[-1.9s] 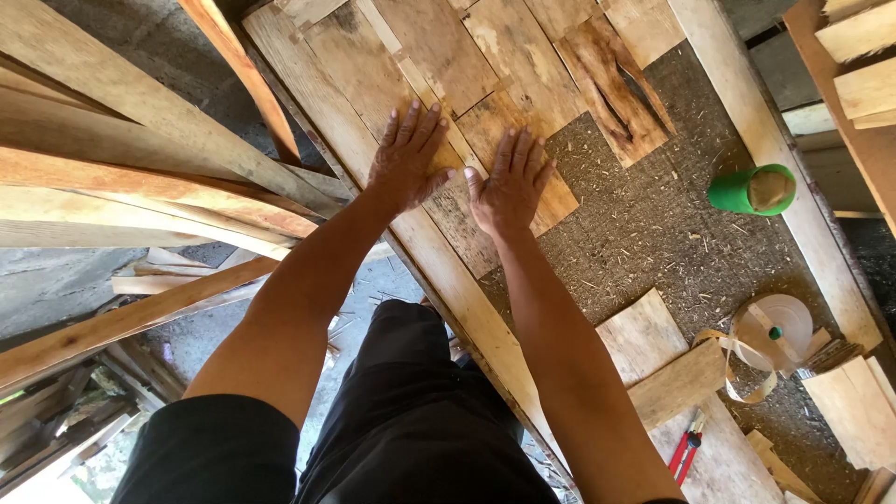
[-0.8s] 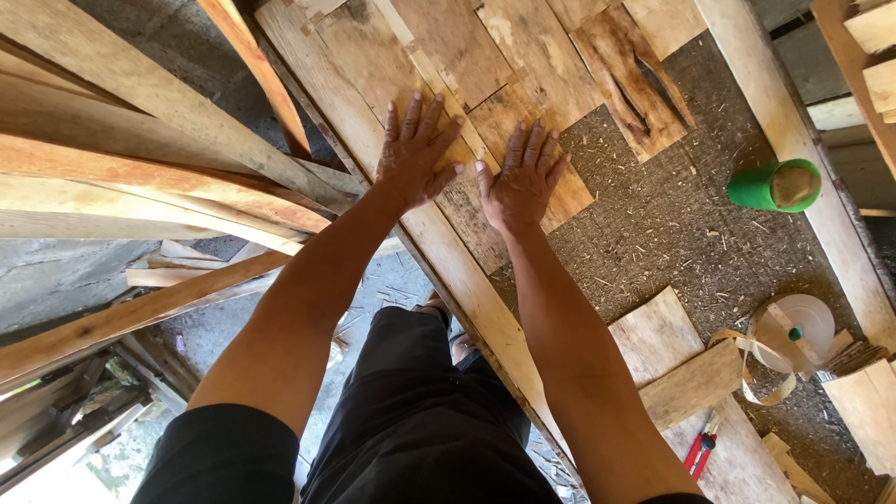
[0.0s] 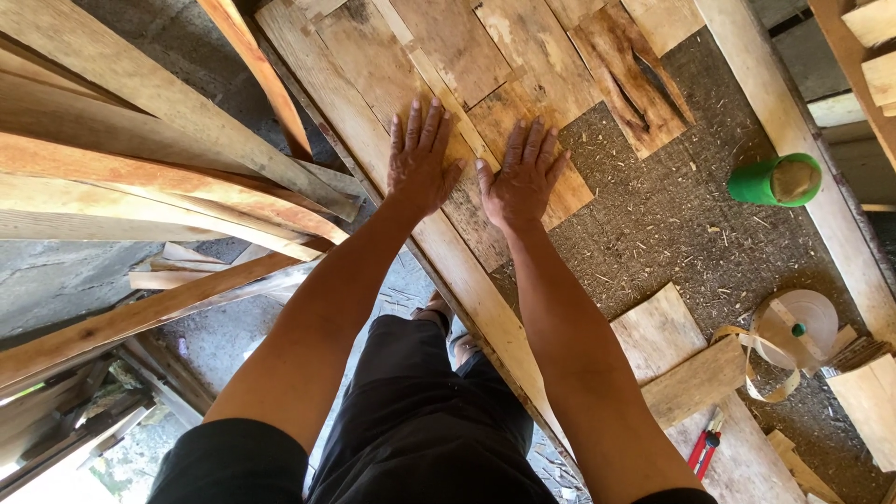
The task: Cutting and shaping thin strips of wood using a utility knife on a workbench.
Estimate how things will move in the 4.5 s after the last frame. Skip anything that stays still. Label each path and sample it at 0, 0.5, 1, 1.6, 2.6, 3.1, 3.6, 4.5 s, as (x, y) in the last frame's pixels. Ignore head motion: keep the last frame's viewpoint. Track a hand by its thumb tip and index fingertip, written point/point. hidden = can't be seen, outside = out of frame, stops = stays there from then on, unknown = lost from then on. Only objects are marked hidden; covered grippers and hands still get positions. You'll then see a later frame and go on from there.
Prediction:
left hand: (465, 156)/(445, 109) (461, 182)/(430, 130) (461, 157)/(441, 112) (481, 136)/(473, 92) (533, 105)/(533, 64) (526, 93)/(507, 37) (502, 154)/(490, 87) (495, 221)/(464, 171)
right hand: (478, 158)/(523, 120) (478, 161)/(523, 120) (479, 158)/(524, 118) (479, 157)/(525, 117) (481, 152)/(528, 114) (482, 154)/(528, 116) (492, 155)/(526, 122) (513, 179)/(542, 136)

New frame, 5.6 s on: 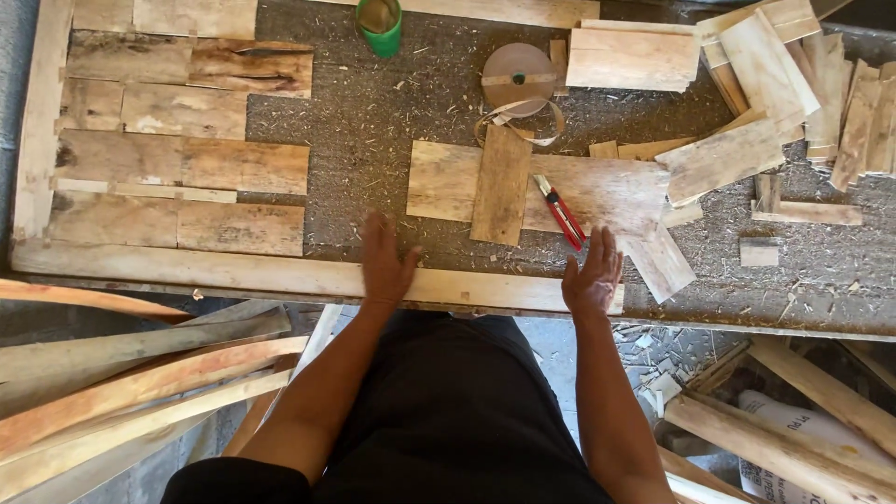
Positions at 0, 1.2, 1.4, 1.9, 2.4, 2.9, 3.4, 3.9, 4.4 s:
red utility knife: (561, 213) (570, 237) (596, 229) (563, 202) (572, 204) (593, 232) (517, 212) (475, 195) (471, 194)
narrow tan veneer piece: (501, 185) (532, 214) (565, 197) (531, 172) (546, 168) (571, 194) (485, 187) (452, 172) (452, 170)
wide pale veneer sheet: (454, 183) (454, 183) (454, 183) (454, 183) (474, 163) (452, 168) (431, 147) stops
left hand: (419, 245)/(386, 213) (520, 265)/(516, 266) (469, 220)/(469, 217) (410, 186)/(408, 193) (432, 185)/(430, 183) (419, 123)/(415, 128) (407, 176)/(411, 178) (428, 206)/(423, 201) (428, 206)/(423, 188)
right hand: (569, 258)/(598, 227) (562, 253)/(568, 247) (581, 246)/(582, 241) (549, 218)/(552, 211) (555, 220)/(558, 214) (575, 250)/(581, 246) (509, 234)/(518, 222) (471, 216)/(478, 207) (469, 216)/(476, 207)

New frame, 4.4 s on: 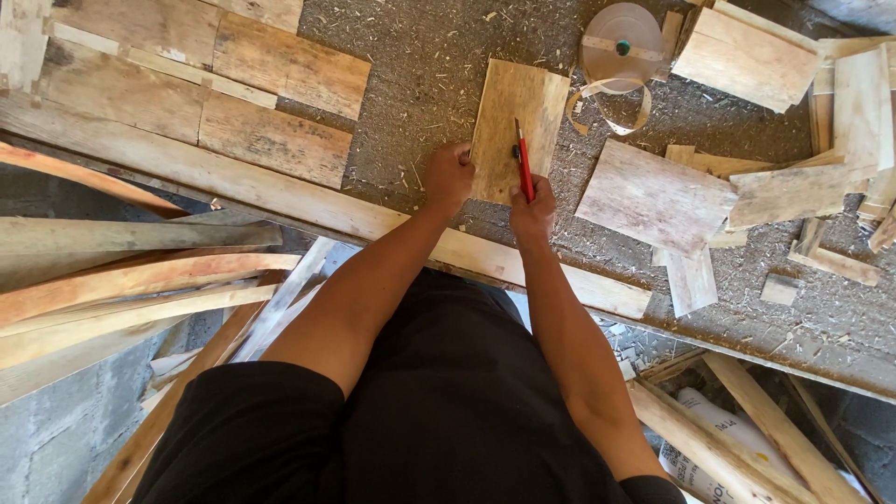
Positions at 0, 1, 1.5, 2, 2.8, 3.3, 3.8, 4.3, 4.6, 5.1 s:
left hand: (472, 166)/(471, 145) (474, 160)/(471, 155) (471, 152)/(471, 156) (477, 139)/(477, 120) (476, 139)/(479, 118) (479, 108)/(485, 79) (485, 89)/(495, 37) (494, 92)/(485, 44) (486, 115)/(484, 77) (495, 143)/(502, 129)

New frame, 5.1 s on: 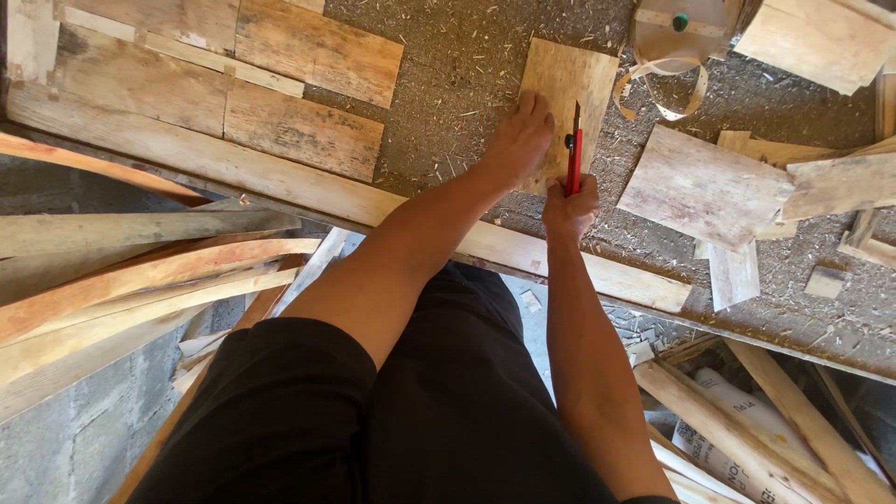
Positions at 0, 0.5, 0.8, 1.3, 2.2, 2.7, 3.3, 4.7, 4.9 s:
red utility knife: (574, 154) (590, 142) (582, 113) (581, 94) (576, 95) (574, 98) (577, 117) (558, 195) (554, 207)
left hand: (526, 132)/(535, 117) (526, 140)/(538, 106) (534, 132)/(546, 101) (522, 154)/(550, 97) (517, 179)/(548, 101) (517, 182)/(548, 98) (527, 179)/(557, 99) (525, 154)/(549, 105) (522, 176)/(553, 105)
right hand: (553, 183)/(564, 180) (577, 159)/(572, 170) (578, 139)/(604, 109) (579, 120)/(597, 87) (568, 128)/(594, 92) (571, 129)/(590, 97) (572, 154)/(587, 122) (545, 237)/(566, 205) (542, 249)/(564, 216)

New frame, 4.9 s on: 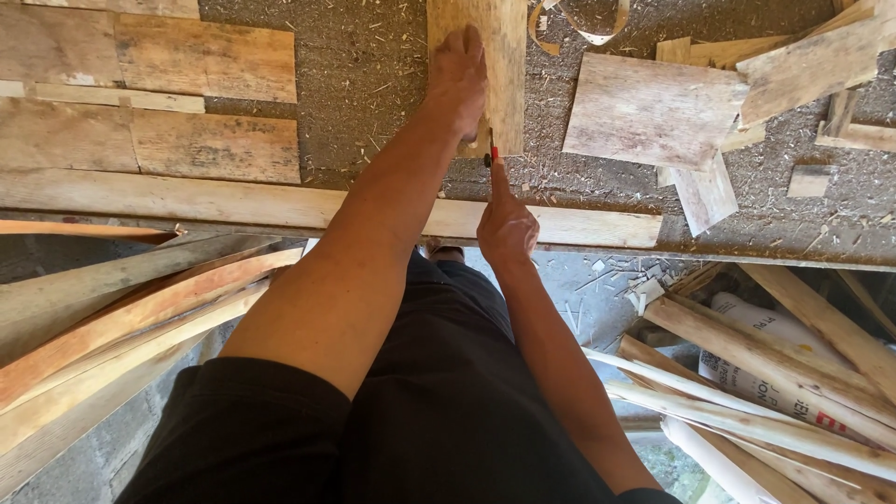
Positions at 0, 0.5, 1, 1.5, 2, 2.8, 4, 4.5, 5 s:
red utility knife: (493, 154) (493, 174) (506, 182) (505, 30) (502, 23) stops
left hand: (452, 131)/(463, 47) (465, 141)/(464, 52) (473, 144)/(471, 40) (475, 153)/(474, 43) (477, 153)/(480, 35) (473, 153)/(474, 43) (469, 140)/(471, 45) (471, 150)/(472, 44) (469, 150)/(474, 41)
right hand: (492, 201)/(504, 161) (491, 220)/(504, 180) (507, 225)/(519, 181) (511, 79)/(524, 24) (502, 64)/(517, 17) (511, 59)/(522, 13) (506, 61)/(520, 15) (506, 60)/(514, 14) (508, 62)/(513, 12)

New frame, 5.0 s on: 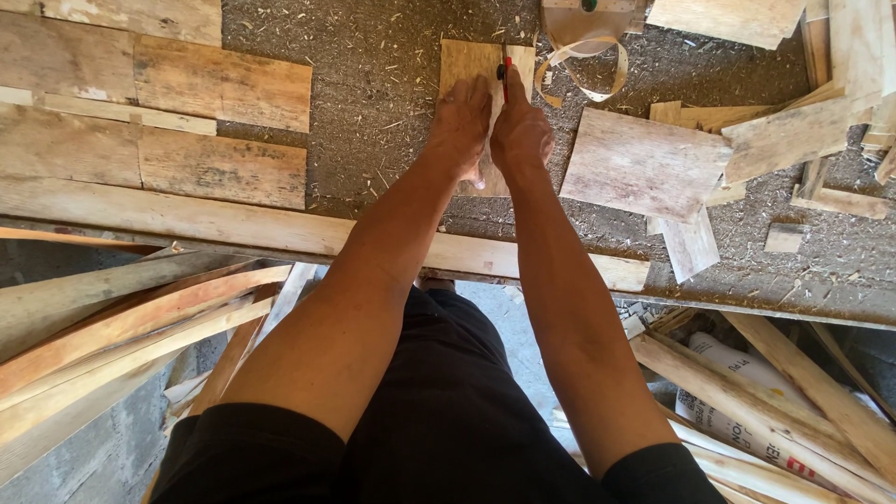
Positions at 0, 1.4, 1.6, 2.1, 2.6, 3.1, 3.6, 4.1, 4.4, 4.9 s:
red utility knife: (505, 71) (505, 112) (505, 118) (501, 155) (498, 197) (496, 234) (520, 130) (513, 121) (509, 130) (504, 169)
right hand: (512, 111)/(520, 66) (508, 151)/(514, 113) (512, 166)/(513, 123) (502, 194)/(509, 155) (498, 239)/(507, 201) (494, 275)/(508, 237) (522, 163)/(539, 124) (519, 159)/(529, 117) (512, 172)/(520, 131) (508, 212)/(514, 172)

